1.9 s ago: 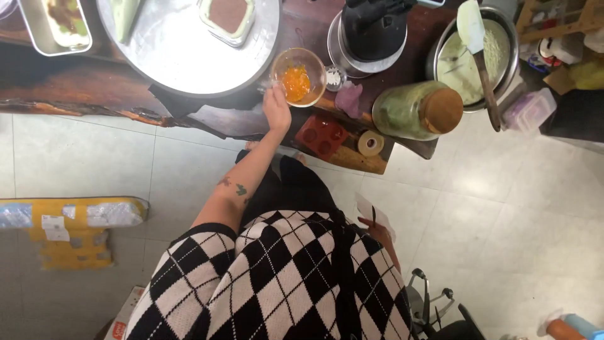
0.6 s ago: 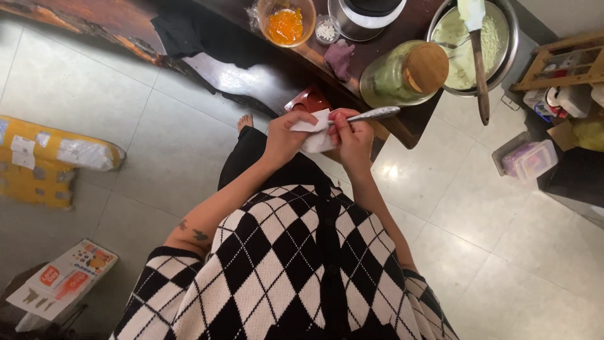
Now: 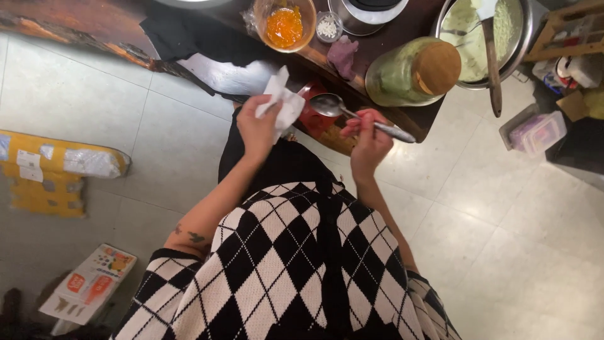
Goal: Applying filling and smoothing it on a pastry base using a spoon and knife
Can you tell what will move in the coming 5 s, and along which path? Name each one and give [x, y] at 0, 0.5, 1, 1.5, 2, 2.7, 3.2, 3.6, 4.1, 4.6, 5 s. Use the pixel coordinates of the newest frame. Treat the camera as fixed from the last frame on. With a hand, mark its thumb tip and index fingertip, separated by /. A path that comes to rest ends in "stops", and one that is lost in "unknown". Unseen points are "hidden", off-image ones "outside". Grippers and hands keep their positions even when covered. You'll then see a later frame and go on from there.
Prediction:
metal spoon: [359, 117] [318, 149] [326, 131] [334, 113] [339, 120] [360, 127] [369, 125] [373, 123] [374, 124] [419, 141] [442, 147]
white paper tissue: [281, 102] [284, 133] [288, 139] [298, 139] [296, 138] [288, 120] [302, 104] hidden hidden hidden hidden
phone in light blue case on a black stand: [466, 17] [466, 17] [466, 17] [466, 17] [466, 17] [466, 17] [466, 17] [466, 17] [466, 17] [466, 17] outside
left hand: [282, 105]/[275, 100] [286, 125]/[282, 117] [288, 135]/[290, 108] [302, 132]/[295, 108] [298, 132]/[292, 109] [291, 110]/[290, 94] [306, 93]/[305, 72] [294, 77]/[286, 85] [293, 104]/[291, 87] [399, 97]/[402, 94] [426, 72]/[436, 61]
right hand: [366, 114]/[355, 115] [334, 154]/[329, 149] [351, 110]/[348, 104] [341, 117]/[337, 115] [360, 120]/[353, 120] [383, 138]/[376, 132] [392, 137]/[385, 131] [398, 138]/[390, 132] [400, 134]/[391, 130] [450, 152]/[442, 148] [470, 163]/[460, 158]

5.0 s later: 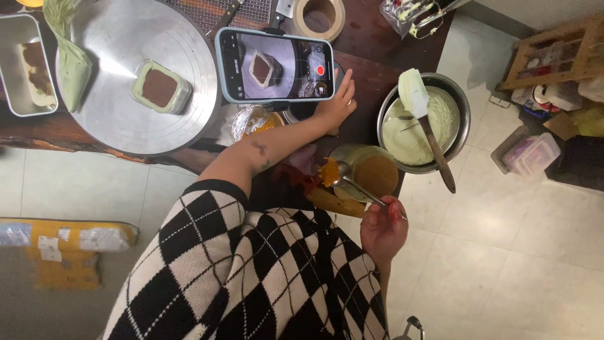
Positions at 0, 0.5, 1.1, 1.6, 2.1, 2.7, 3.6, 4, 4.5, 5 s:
metal spoon: [363, 191] [357, 184] [359, 186] [376, 188] [352, 183] [323, 190] [321, 212] [319, 202] [326, 193] [390, 220]
piping bag of green cream: [73, 60] [73, 60] [73, 60] [73, 60] [73, 60] [73, 60] [73, 60] [73, 60] [158, 58] [225, 172]
rectangular metal tray: [25, 64] [25, 64] [25, 64] [25, 64] [55, 92] [107, 90] outside outside hidden hidden
phone in light blue case on a black stand: [275, 66] [256, 63] [267, 67] [315, 62] stops
left hand: [347, 112]/[354, 100] [326, 127]/[341, 98] [337, 118]/[345, 91] [316, 151]/[313, 136] [78, 119]/[66, 117] [99, 132]/[98, 126] outside outside [156, 30]/outside [211, 145]/[181, 134]
right hand: [394, 204]/[384, 200] [388, 197]/[381, 193] [390, 199]/[382, 194] [406, 203]/[398, 197] [380, 193]/[373, 191] [348, 202]/[341, 198] [341, 231]/[334, 223] [339, 220]/[333, 213] [351, 209]/[344, 203] [395, 214]/[394, 205]

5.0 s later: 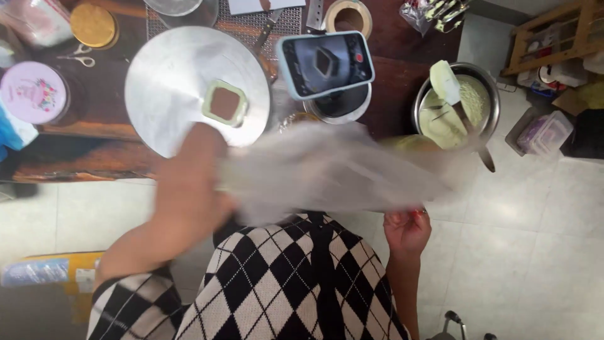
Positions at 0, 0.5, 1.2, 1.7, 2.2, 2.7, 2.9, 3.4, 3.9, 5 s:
metal spoon: [408, 212] [457, 214] [434, 198] [315, 142] [274, 139] [282, 142] [281, 144] [272, 133] [264, 127] [261, 135]
piping bag of green cream: [250, 178] [421, 129] [392, 175] [81, 193] [55, 139] [65, 160] [69, 165] [74, 182] [79, 189] [83, 195]
left hand: [241, 151]/[214, 142] [391, 110]/[395, 102] [353, 149]/[363, 146] [82, 170]/[68, 166] [4, 126]/[18, 133] [14, 132]/[19, 141] [24, 139]/[26, 147] [34, 156]/[32, 163] [42, 165]/[39, 173] [46, 172]/[45, 178]
right hand: [411, 205]/[410, 196] [483, 229]/[476, 224] [464, 209]/[455, 204] [338, 152]/[330, 146] [296, 167]/[293, 157] [299, 167]/[297, 160] [300, 166]/[296, 159] [289, 144]/[286, 140] [275, 120]/[278, 127] [271, 127]/[274, 133]

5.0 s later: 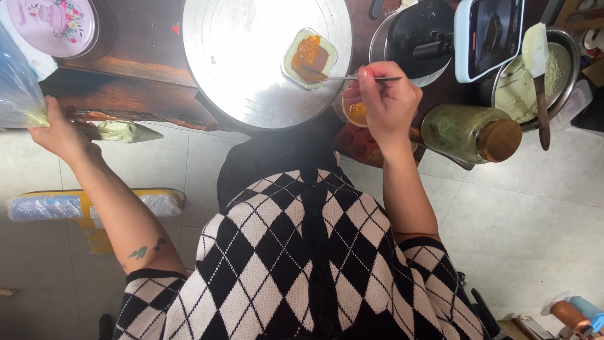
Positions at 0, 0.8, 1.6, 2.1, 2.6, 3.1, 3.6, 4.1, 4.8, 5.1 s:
metal spoon: [347, 78] [341, 73] [402, 102] [384, 99] [399, 112] [398, 88] [359, 74] [369, 75] [379, 69] [353, 64]
piping bag of green cream: [99, 130] [101, 133] [109, 124] [107, 128] [106, 126] [108, 130] [102, 140] [102, 138] [103, 140] [110, 137]
left hand: [49, 98]/[47, 106] [55, 100]/[52, 108] [63, 89]/[56, 96] [59, 96]/[53, 101] [59, 95]/[57, 103] [63, 99]/[54, 103] [56, 112]/[48, 115] [56, 110]/[47, 113] [59, 112]/[50, 116] [69, 108]/[62, 111]
right hand: [365, 70]/[362, 78] [356, 65]/[353, 74] [408, 106]/[403, 101] [394, 98]/[388, 97] [420, 118]/[413, 115] [428, 100]/[418, 95] [384, 95]/[373, 87] [390, 102]/[379, 92] [394, 87]/[389, 79] [361, 79]/[361, 77]

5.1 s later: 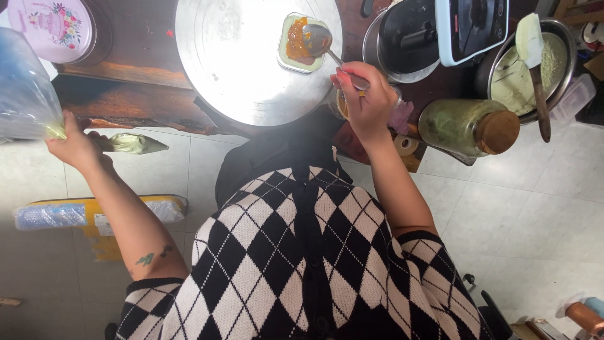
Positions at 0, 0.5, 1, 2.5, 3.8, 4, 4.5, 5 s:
metal spoon: [337, 59] [340, 71] [336, 63] [329, 67] [419, 99] stops
piping bag of green cream: [109, 142] [107, 143] [105, 145] [108, 145] [135, 152] [143, 162] [160, 180] [166, 176]
left hand: [68, 113]/[62, 116] [67, 114]/[62, 117] [64, 117]/[58, 120] [68, 118]/[62, 121] [99, 127]/[90, 132] [106, 137]/[98, 141] [121, 160]/[111, 164] [127, 153]/[118, 157]
right hand: [345, 73]/[346, 72] [351, 73]/[348, 77] [354, 61]/[350, 67] [348, 72]/[340, 76] [429, 119]/[451, 104] [488, 81]/[507, 49] [510, 32]/outside [395, 117]/[409, 82]

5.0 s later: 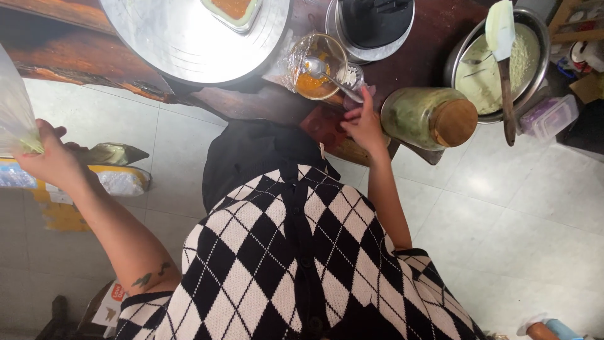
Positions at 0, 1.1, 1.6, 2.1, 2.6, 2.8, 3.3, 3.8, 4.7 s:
metal spoon: [334, 81] [333, 80] [342, 83] [385, 113] [423, 167] [439, 188] [335, 80] stops
piping bag of green cream: [90, 154] [83, 150] [86, 149] [81, 149] [80, 148] [81, 154] [82, 163] [218, 167] [382, 141]
left hand: [39, 123]/[29, 126] [35, 116]/[25, 121] [39, 116]/[29, 122] [39, 118]/[27, 124] [40, 116]/[22, 118] [36, 120]/[23, 124] [37, 132]/[24, 135] [206, 157]/[211, 144] [387, 122]/[380, 123]
right hand: [350, 118]/[367, 83] [353, 73]/[344, 75] [374, 67]/[364, 75] [461, 88]/[447, 102] [578, 283]/[567, 297] [505, 159]/[501, 142] [351, 99]/[359, 89] [206, 123]/[198, 90] [323, 106]/[321, 101]

